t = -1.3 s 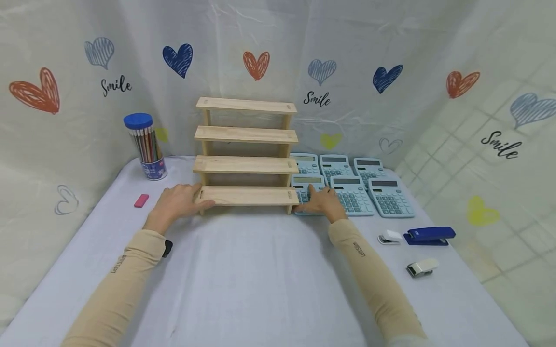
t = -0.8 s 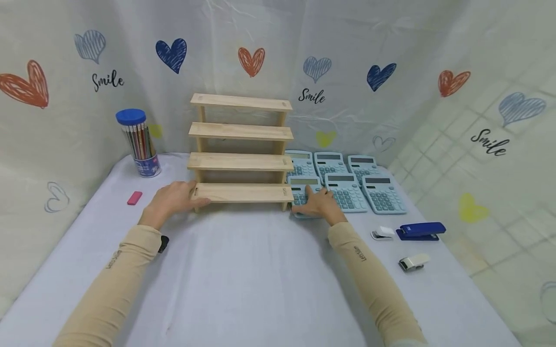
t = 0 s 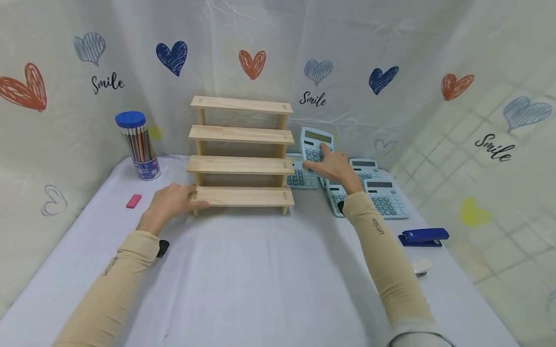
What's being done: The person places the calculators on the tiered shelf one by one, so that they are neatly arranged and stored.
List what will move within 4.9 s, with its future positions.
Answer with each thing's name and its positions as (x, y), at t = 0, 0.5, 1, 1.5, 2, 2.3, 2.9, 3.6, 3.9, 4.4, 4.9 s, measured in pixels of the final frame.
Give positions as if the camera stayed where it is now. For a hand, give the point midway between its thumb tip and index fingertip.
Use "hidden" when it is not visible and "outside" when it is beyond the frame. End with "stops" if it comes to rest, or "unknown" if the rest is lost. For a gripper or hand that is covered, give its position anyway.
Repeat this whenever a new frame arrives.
light blue calculator: (317, 149) (292, 105) (265, 99) (224, 97) stops
light blue calculator: (342, 197) (342, 197) (342, 197) (342, 197) (342, 197) (342, 197) (342, 197) (339, 198) (338, 198) (332, 182) (328, 139)
right hand: (320, 152) (295, 107) (265, 103) (228, 106) (242, 108) (282, 129) (342, 180) (342, 197) (340, 199) (336, 182) (331, 142)

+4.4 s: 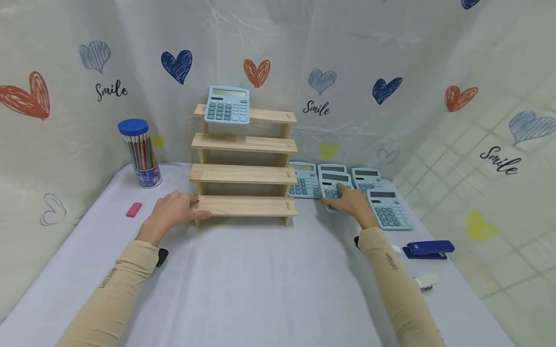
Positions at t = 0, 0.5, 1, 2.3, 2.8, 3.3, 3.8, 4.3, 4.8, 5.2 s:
light blue calculator: (336, 191) (333, 148) (305, 109) (270, 107) stops
light blue calculator: (389, 209) (389, 209) (389, 209) (389, 209) (389, 209) (389, 209) (386, 208) (382, 207) (364, 178) (324, 155)
right hand: (339, 191) (335, 151) (309, 115) (292, 111) (347, 146) (379, 181) (384, 198) (383, 197) (361, 171) (323, 154)

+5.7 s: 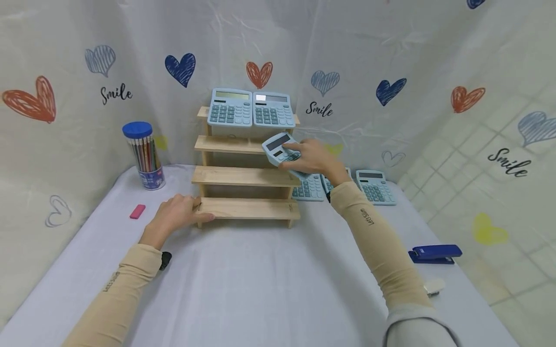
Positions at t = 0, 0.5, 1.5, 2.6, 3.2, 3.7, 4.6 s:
light blue calculator: (287, 155) (272, 147) (226, 140) stops
light blue calculator: (308, 185) (308, 185) (308, 185) (308, 185) (305, 181) (306, 179) (320, 155)
right hand: (288, 156) (274, 143) (233, 144) (316, 163) (306, 177) (305, 174) (322, 156)

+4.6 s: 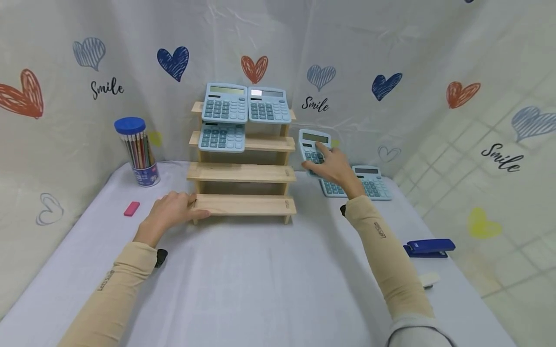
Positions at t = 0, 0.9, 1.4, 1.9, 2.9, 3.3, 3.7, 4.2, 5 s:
light blue calculator: (316, 151) (273, 148) (268, 141) stops
light blue calculator: (334, 183) (334, 183) (334, 183) (334, 183) (334, 183) (334, 183) (336, 178) (336, 180) (323, 173)
right hand: (317, 152) (277, 150) (268, 138) (268, 141) (299, 142) (329, 166) (336, 179) (336, 182) (327, 176)

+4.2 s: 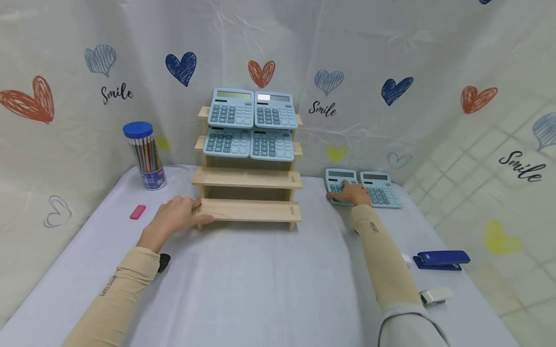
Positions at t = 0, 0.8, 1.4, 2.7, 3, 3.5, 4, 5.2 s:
light blue calculator: (342, 186) (329, 179) (298, 189) (227, 174) stops
light blue calculator: (381, 190) (381, 190) (381, 190) (381, 190) (381, 190) (381, 190) (381, 190) (366, 188)
right hand: (344, 187) (333, 182) (305, 195) (236, 183) (234, 183) (291, 193) (359, 182) (370, 189)

